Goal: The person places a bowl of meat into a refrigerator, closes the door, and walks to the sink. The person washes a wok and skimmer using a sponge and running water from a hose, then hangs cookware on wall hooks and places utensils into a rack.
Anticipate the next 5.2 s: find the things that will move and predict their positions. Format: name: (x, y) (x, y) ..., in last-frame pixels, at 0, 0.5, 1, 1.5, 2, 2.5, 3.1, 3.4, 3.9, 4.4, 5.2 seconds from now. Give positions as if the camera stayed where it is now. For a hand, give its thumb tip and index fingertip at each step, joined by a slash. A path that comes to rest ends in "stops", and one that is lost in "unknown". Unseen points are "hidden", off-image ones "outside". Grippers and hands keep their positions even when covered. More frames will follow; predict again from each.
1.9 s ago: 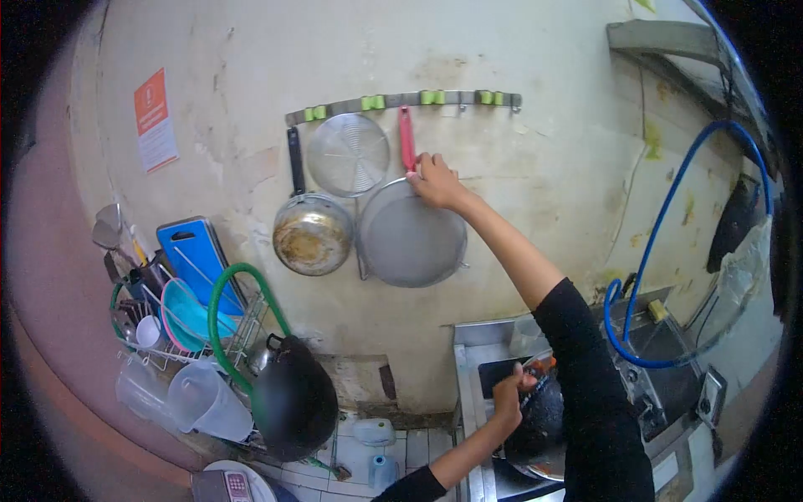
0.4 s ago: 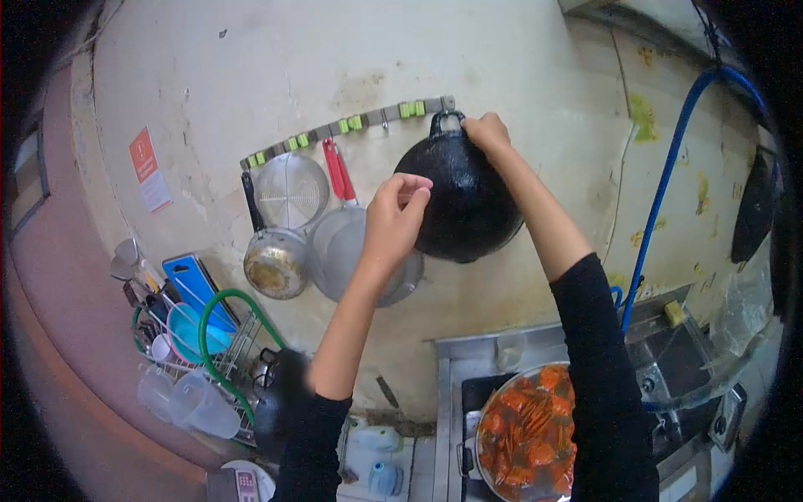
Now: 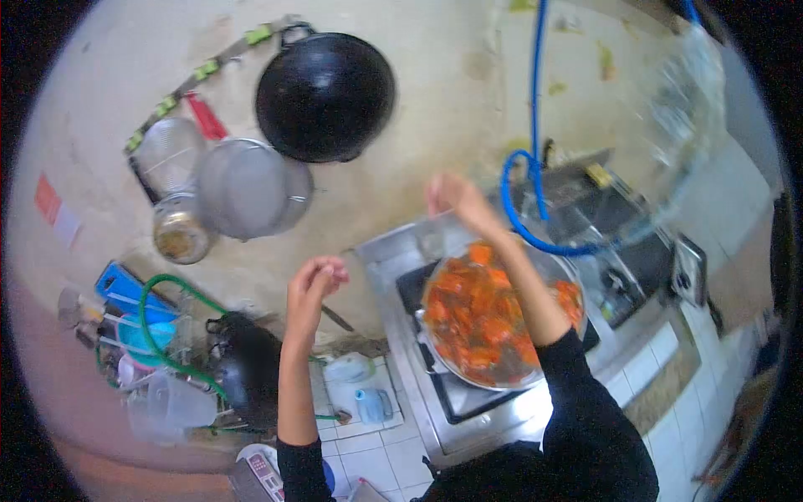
perforated metal skimmer: (615, 279) (615, 279) (615, 279) (616, 279) (599, 233) (580, 222) (581, 221) (594, 213) (595, 219) (596, 211) (614, 207)
blue water hose: (537, 82) (537, 82) (497, 95) (507, 113) (507, 113) (507, 113) (534, 110) (563, 104) (579, 101) (577, 107) (585, 92)
left hand: (330, 267)/(339, 266) (516, 291)/(519, 301) (524, 225)/(525, 228) (561, 235)/(565, 242) (595, 246)/(588, 248) (570, 240)/(571, 241) (572, 230)/(566, 230) (590, 214)/(575, 208) (591, 221)/(592, 224) (592, 223)/(594, 226) (596, 226)/(597, 230)
right hand: (439, 195)/(441, 196) (601, 304)/(598, 303) (612, 287)/(611, 289) (613, 283)/(606, 287) (599, 248)/(597, 254) (591, 226)/(590, 226) (560, 203)/(560, 212) (589, 193)/(589, 202) (603, 195)/(602, 204) (596, 190)/(594, 197) (610, 189)/(609, 196)

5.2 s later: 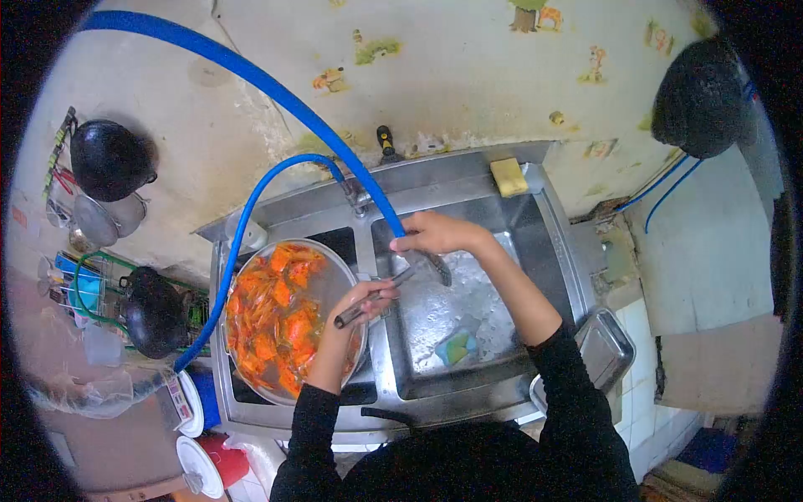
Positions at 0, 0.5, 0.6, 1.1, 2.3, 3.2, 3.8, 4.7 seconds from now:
perforated metal skimmer: (428, 264) (437, 268) (440, 267) (421, 268) (442, 290) (449, 228) (421, 210) (395, 195)
blue water hose: (279, 92) (302, 102) (311, 110) (329, 89) (317, 141) (328, 137) (321, 121) (311, 127)
left hand: (389, 280)/(385, 287) (369, 311)/(386, 294) (366, 315)/(384, 297) (355, 330)/(380, 307) (415, 311)/(416, 299) (402, 343)/(409, 306) (412, 334)/(403, 295) (428, 323)/(403, 294)
right hand: (396, 246)/(407, 249) (407, 247)/(417, 253) (414, 252)/(424, 259) (418, 233)/(428, 236) (392, 279)/(403, 280) (411, 271)/(419, 272) (409, 252)/(418, 246) (398, 267)/(417, 236)

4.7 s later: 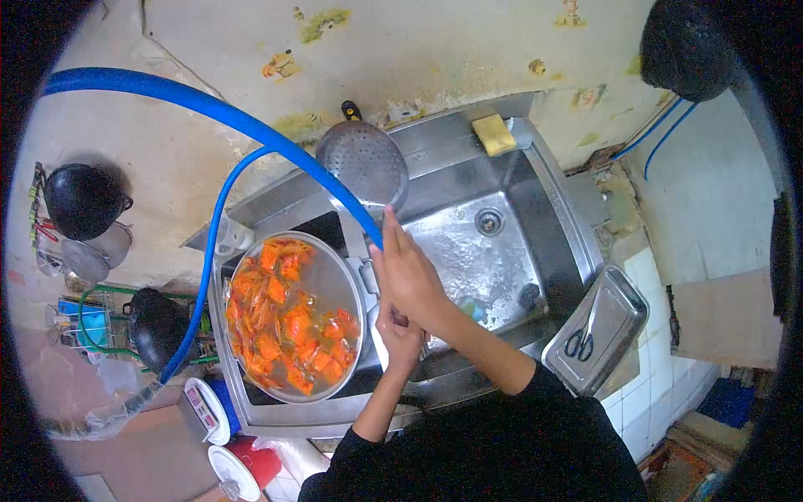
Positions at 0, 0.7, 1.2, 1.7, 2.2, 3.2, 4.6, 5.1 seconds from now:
perforated metal skimmer: (365, 173) (362, 180) (418, 173) (418, 176) (411, 175) (375, 186) (388, 198) (402, 245)
blue water hose: (245, 123) (240, 142) (240, 129) (247, 95) (247, 92) (297, 99) (235, 140) (177, 162)
left hand: (420, 307)/(390, 279) (418, 308)/(392, 282) (419, 309)/(409, 288) (413, 310)/(402, 280) (407, 316)/(393, 279) (383, 333)/(367, 291) (378, 331)/(365, 289) (382, 332)/(379, 306)
right hand: (379, 252)/(394, 214) (378, 268)/(395, 228) (388, 254)/(399, 232) (394, 225)/(405, 217) (382, 220)/(393, 210) (386, 239)/(383, 220) (344, 221)/(339, 190) (258, 275)/(260, 269)

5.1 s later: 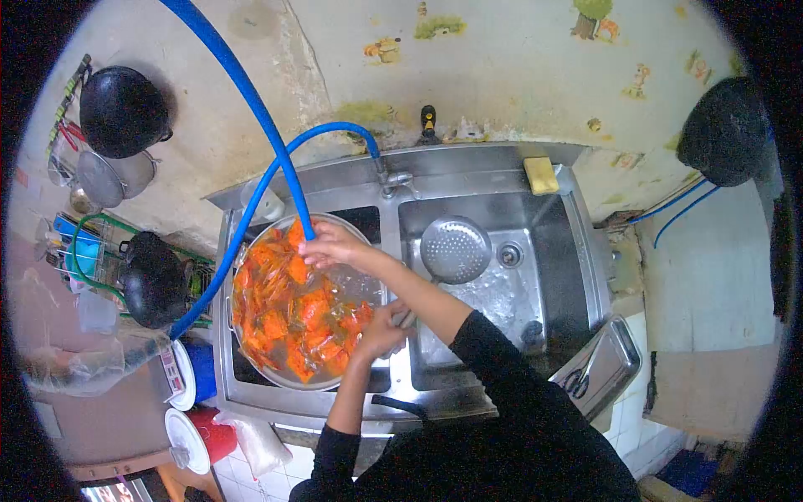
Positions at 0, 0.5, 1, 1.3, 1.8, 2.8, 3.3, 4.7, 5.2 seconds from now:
perforated metal skimmer: (452, 255) (451, 269) (446, 274) (447, 266) (462, 252) (482, 294) (445, 338) hidden hidden
blue water hose: (256, 103) (308, 86) (338, 52) (351, 74) (365, 108) (229, 188) (229, 188) hidden hidden
left hand: (413, 333)/(415, 308) (415, 287)/(420, 272) (418, 277)/(425, 275) (415, 269)/(416, 271) (420, 262)/(421, 263) (433, 398)/(441, 385) (280, 424)/(278, 416) (152, 407)/(153, 404) (159, 400)/(161, 399)
right hand: (304, 247)/(304, 242) (385, 245)/(391, 248) (415, 231)/(421, 233) (402, 252)/(412, 242) (396, 244)/(408, 242) (437, 316)/(427, 323) (427, 372)/(423, 374) (28, 266)/(29, 266) (36, 243)/(35, 240)

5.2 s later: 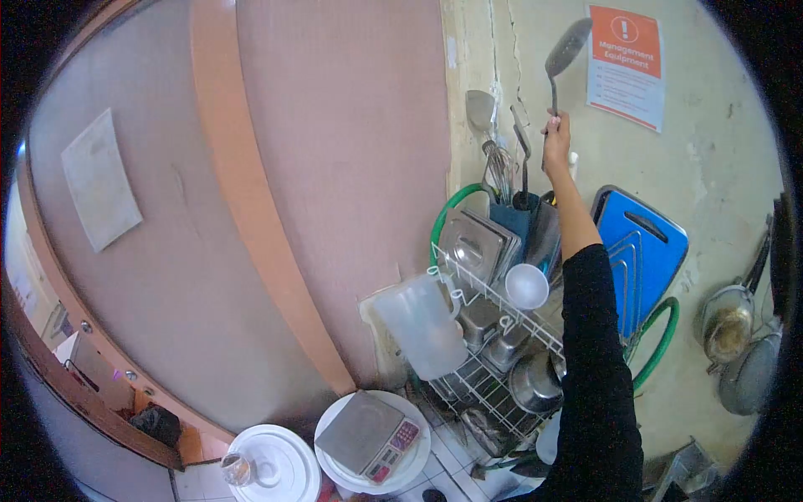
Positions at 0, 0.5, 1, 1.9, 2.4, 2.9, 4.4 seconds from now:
perforated metal skimmer: (566, 55) (532, 95) (530, 110) (522, 133) (539, 137) stops
left hand: (368, 500)/(368, 497) (378, 489)/(383, 484) (374, 488)/(379, 484) (386, 458)/(387, 455) (394, 465)/(395, 462) (386, 444)/(385, 439) (527, 219)/(486, 195)
right hand: (552, 118)/(549, 112) (537, 144)/(529, 147) (530, 149)/(521, 158) (515, 111)/(526, 103) (544, 110)/(559, 105) (540, 123)/(538, 117) (554, 112)/(554, 111)

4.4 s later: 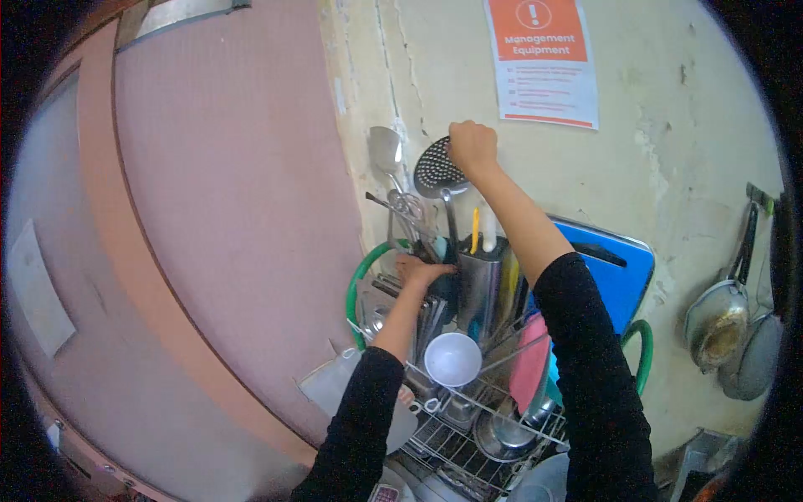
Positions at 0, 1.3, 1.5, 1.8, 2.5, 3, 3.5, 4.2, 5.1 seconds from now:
perforated metal skimmer: (443, 172) (458, 163) (458, 163) (458, 163) (458, 163) (458, 163) (458, 163) (444, 168) (505, 236)
steel wok spatula: (385, 152) (397, 149) (395, 147) (395, 135) (401, 137) (323, 153) stops
left hand: (449, 273)/(398, 255) (456, 271)/(404, 258) (456, 270)/(404, 259) (457, 272)/(405, 250) (450, 268)/(396, 256) (451, 269)/(402, 250) (433, 294)/(417, 274) (417, 224)/(381, 202) (394, 486)/(398, 480)
right hand: (455, 141)/(455, 139) (398, 191)/(391, 190) (393, 189)/(394, 190) (393, 176)/(399, 172) (402, 148)/(407, 150) (405, 231)/(403, 214) (431, 170)/(419, 146) (431, 146)/(422, 134) (667, 141)/(630, 134)

